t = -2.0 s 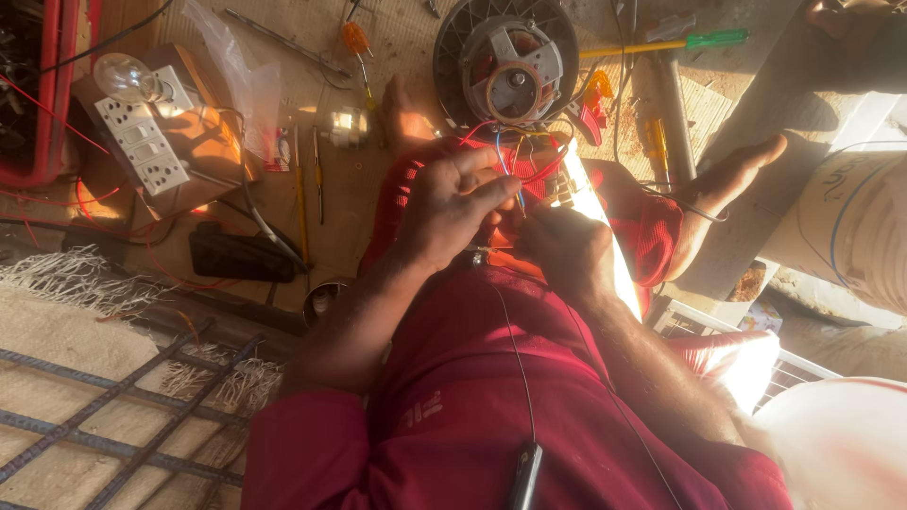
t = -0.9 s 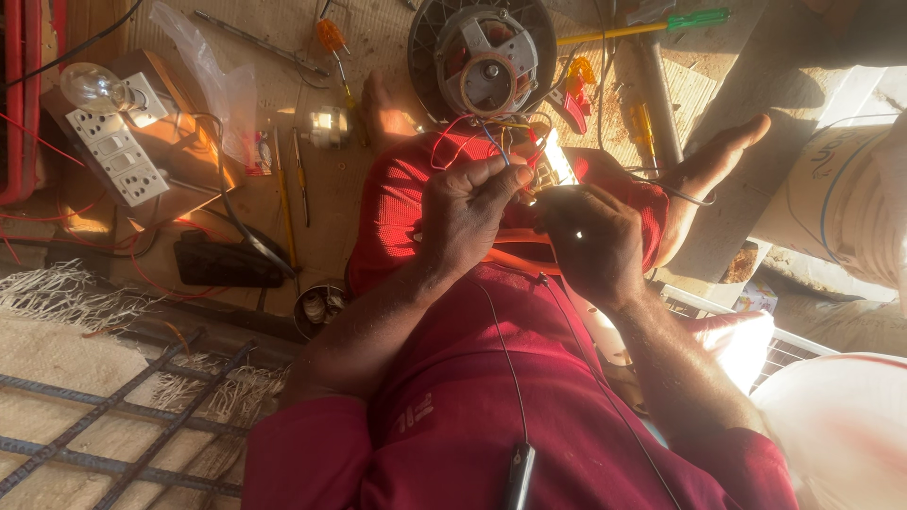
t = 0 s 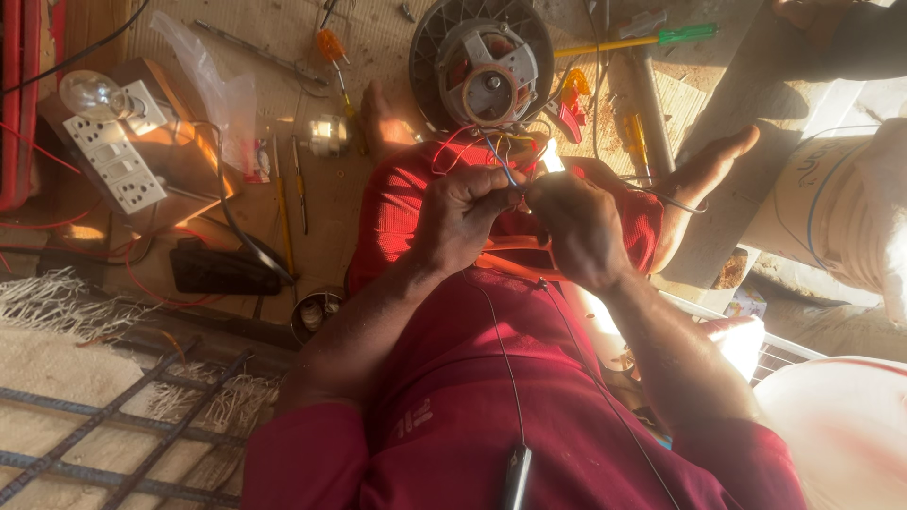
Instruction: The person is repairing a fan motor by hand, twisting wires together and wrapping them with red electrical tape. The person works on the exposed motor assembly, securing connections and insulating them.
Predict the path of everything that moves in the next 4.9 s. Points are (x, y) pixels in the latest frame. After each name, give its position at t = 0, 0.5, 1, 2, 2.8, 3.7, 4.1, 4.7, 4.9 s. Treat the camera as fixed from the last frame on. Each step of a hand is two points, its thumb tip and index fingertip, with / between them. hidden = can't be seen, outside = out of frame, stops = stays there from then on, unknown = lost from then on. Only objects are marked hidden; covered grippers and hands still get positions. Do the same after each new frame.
bunch of coloured motor wires: (489, 152) (489, 150) (493, 154) (486, 157) (487, 153) (485, 155) (482, 156) (470, 157) (478, 156)
left hand: (515, 193)/(525, 182) (498, 191)/(529, 176) (516, 191)/(526, 181) (488, 209)/(507, 193) (508, 200)/(514, 189) (500, 197)/(502, 172) (500, 201)/(502, 166) (492, 207)/(485, 194) (496, 210)/(487, 197)
right hand: (540, 200)/(538, 208) (538, 207)/(546, 181) (519, 221)/(520, 211) (518, 208)/(521, 197) (551, 185)/(539, 191) (534, 190)/(530, 182) (519, 172)/(524, 176) (508, 174)/(491, 149) (496, 222)/(449, 182)

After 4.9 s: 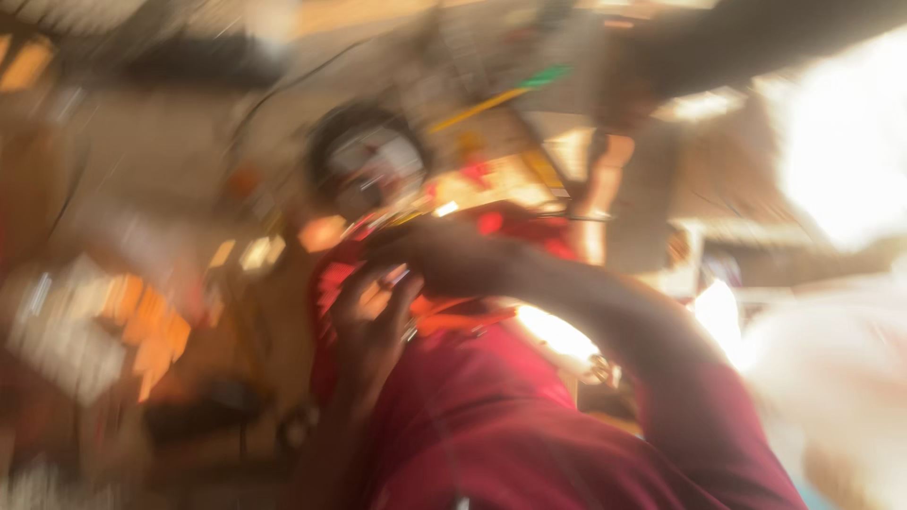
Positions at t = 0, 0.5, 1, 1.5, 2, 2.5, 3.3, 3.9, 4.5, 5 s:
red electrical tape roll: (379, 183) (379, 183) (379, 183) (379, 183) (379, 183) (394, 182) (439, 267) stops
bunch of coloured motor wires: (377, 239) (378, 236) (406, 231) (405, 230) (405, 231) (407, 238) (397, 234) (401, 224) stops
left hand: (413, 278)/(402, 269) (394, 270)/(391, 257) (398, 254)/(398, 247) (388, 255)/(398, 251) (390, 255)/(397, 263) (413, 272)/(407, 254) (427, 302)/(424, 268) (438, 292)/(435, 273) (448, 295)/(437, 270) (446, 295)/(438, 276)
right hand: (413, 290)/(355, 274) (405, 240)/(390, 237) (430, 224)/(415, 220) (433, 221)/(421, 218) (437, 219)/(419, 221) (397, 212)/(392, 196) (473, 261)/(454, 245) (446, 287)/(440, 258) (451, 280)/(442, 229) (446, 281)/(432, 230)

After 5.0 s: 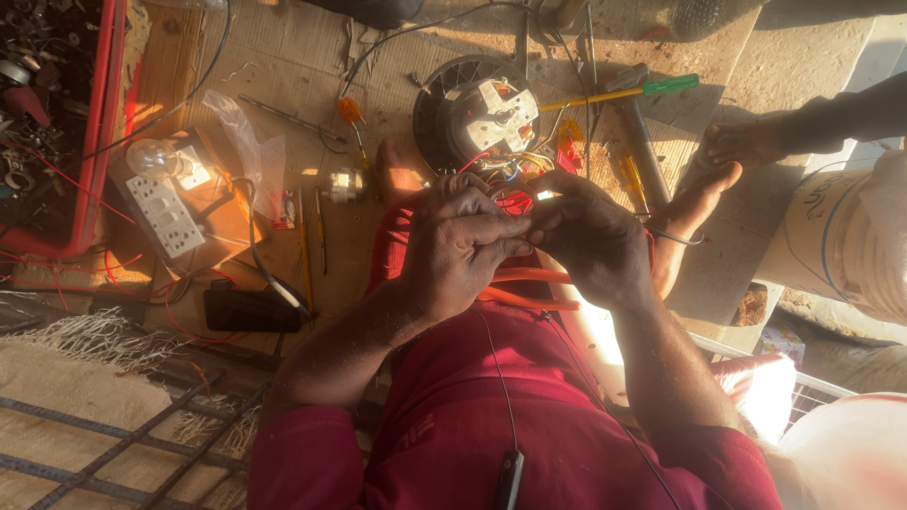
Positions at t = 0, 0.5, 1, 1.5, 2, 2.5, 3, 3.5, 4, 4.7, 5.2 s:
red electrical tape roll: (527, 220) (533, 219) (546, 206) (556, 216) (553, 202) (540, 236) (544, 222) (538, 255) (553, 256) (512, 189) (502, 189)
bunch of coloured motor wires: (506, 170) (506, 170) (506, 170) (506, 170) (506, 170) (506, 170) (506, 170) (506, 170) (506, 170) (487, 165) (486, 167)
left hand: (527, 248)/(528, 225) (501, 218)/(509, 200) (524, 207)/(520, 200) (503, 188)/(497, 205) (527, 202)/(528, 195) (503, 230)/(496, 241) (508, 226)/(508, 208) (498, 251)/(496, 259) (470, 226)/(466, 195) (473, 198)/(474, 183) (474, 201)/(472, 172)
right hand: (530, 237)/(536, 183) (553, 252)/(553, 222) (534, 239)/(548, 226) (561, 247)/(568, 219) (539, 236)/(555, 222) (545, 268)/(543, 234) (536, 258)/(539, 212) (560, 278)/(538, 262) (564, 272)/(554, 267) (515, 214)/(513, 194) (498, 218)/(485, 199)

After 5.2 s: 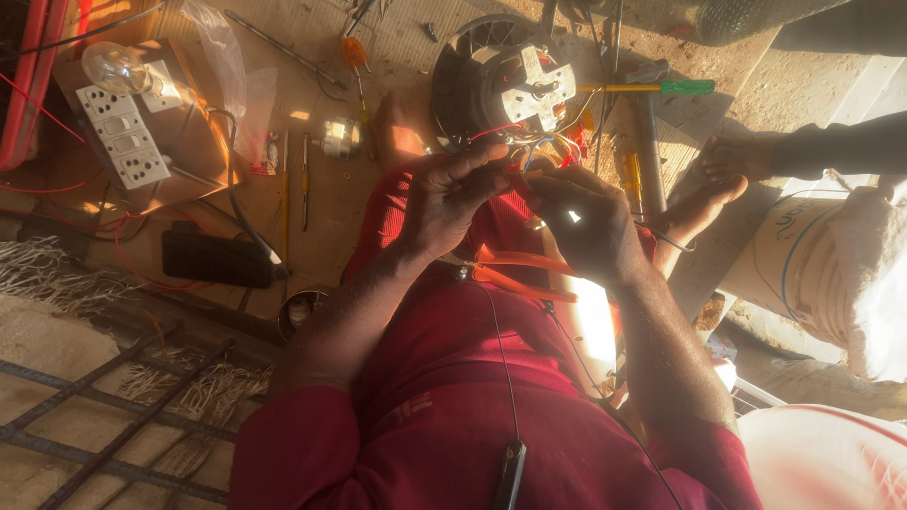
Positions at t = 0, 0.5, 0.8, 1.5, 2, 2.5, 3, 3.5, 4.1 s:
red electrical tape roll: (536, 173) (536, 171) (536, 170) (538, 166) (533, 166) (530, 172) (510, 197) (504, 170) (495, 159)
bunch of coloured motor wires: (519, 146) (516, 146) (516, 145) (515, 145) (511, 144) (516, 145) (512, 148) (498, 155) (518, 147)
left hand: (500, 181)/(504, 149) (501, 182)/(510, 155) (501, 180)/(510, 157) (495, 170)/(501, 146) (497, 168)/(506, 155) (497, 165)/(506, 158) (499, 169)/(509, 161) (500, 195)/(516, 182) (489, 188)/(492, 193)
right hand: (529, 204)/(519, 182) (528, 203)/(520, 179) (529, 204)/(524, 182) (531, 201)/(528, 179) (531, 200)/(524, 180) (531, 205)/(525, 186) (522, 216)/(512, 183) (510, 184)/(503, 159) (535, 186)/(526, 180)

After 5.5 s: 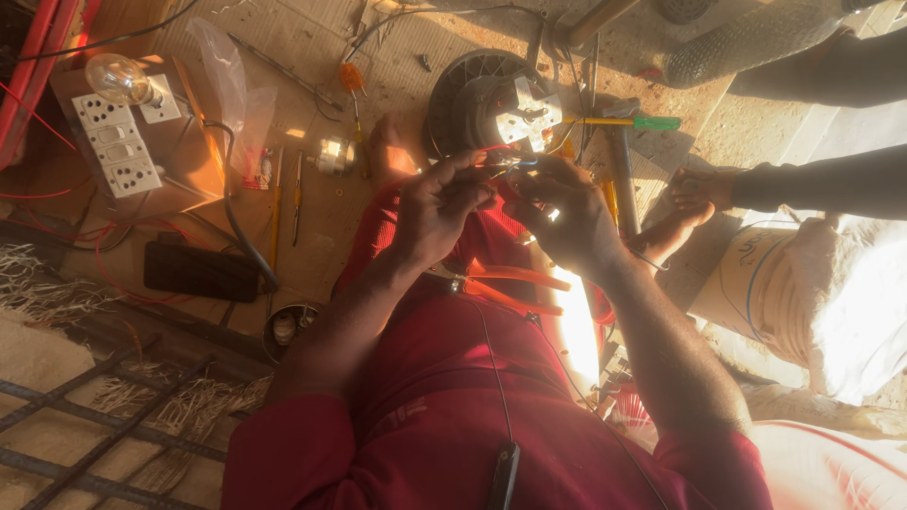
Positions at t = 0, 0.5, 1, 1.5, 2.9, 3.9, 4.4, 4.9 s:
bunch of coloured motor wires: (510, 163) (510, 161) (507, 162) (510, 160) (486, 154) (511, 168) stops
left hand: (480, 190)/(483, 159) (476, 183)/(481, 153) (479, 180)/(490, 161) (478, 178)/(490, 160) (483, 177)/(497, 165) (490, 200)/(496, 183) (483, 194)/(490, 183) (476, 190)/(490, 207)
right hand: (511, 209)/(508, 183) (506, 196)/(508, 179) (495, 209)/(503, 187) (503, 215)/(504, 205) (524, 193)/(513, 148) (509, 216)/(511, 206) (507, 243)/(518, 182) (516, 223)/(510, 193)

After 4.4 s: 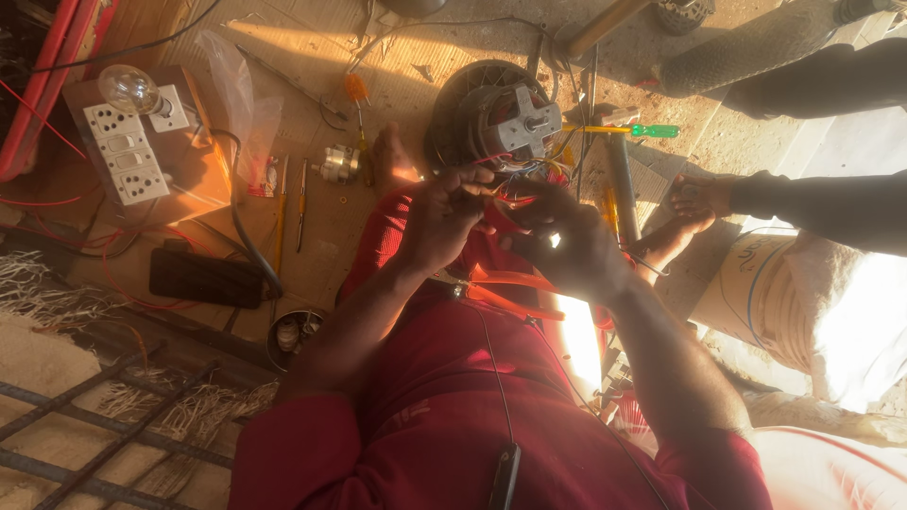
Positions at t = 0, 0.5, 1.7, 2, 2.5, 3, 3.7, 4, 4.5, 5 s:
red electrical tape roll: (507, 211) (499, 190) (493, 181) (502, 199) (507, 187) (502, 204) (500, 226) (492, 194) (503, 218) hidden
bunch of coloured motor wires: (516, 174) (515, 177) (519, 173) (507, 174) (495, 173) (502, 174) (507, 182) (502, 174) (480, 177) (481, 197)
left hand: (484, 199)/(491, 188) (477, 195)/(491, 212) (477, 195)/(486, 215) (486, 204)/(487, 199) (492, 229)/(490, 220) (472, 194)/(474, 218) (481, 213)/(486, 207) (483, 221)/(484, 225) (479, 205)/(475, 236) (461, 202)/(475, 217)
right hand: (507, 245)/(518, 186) (517, 226)/(511, 197) (515, 229)/(513, 195) (509, 233)/(512, 215) (545, 185)/(538, 142) (548, 199)/(541, 155) (500, 243)/(500, 221) (541, 177)/(524, 156) (505, 187)/(498, 202) (513, 202)/(497, 181)

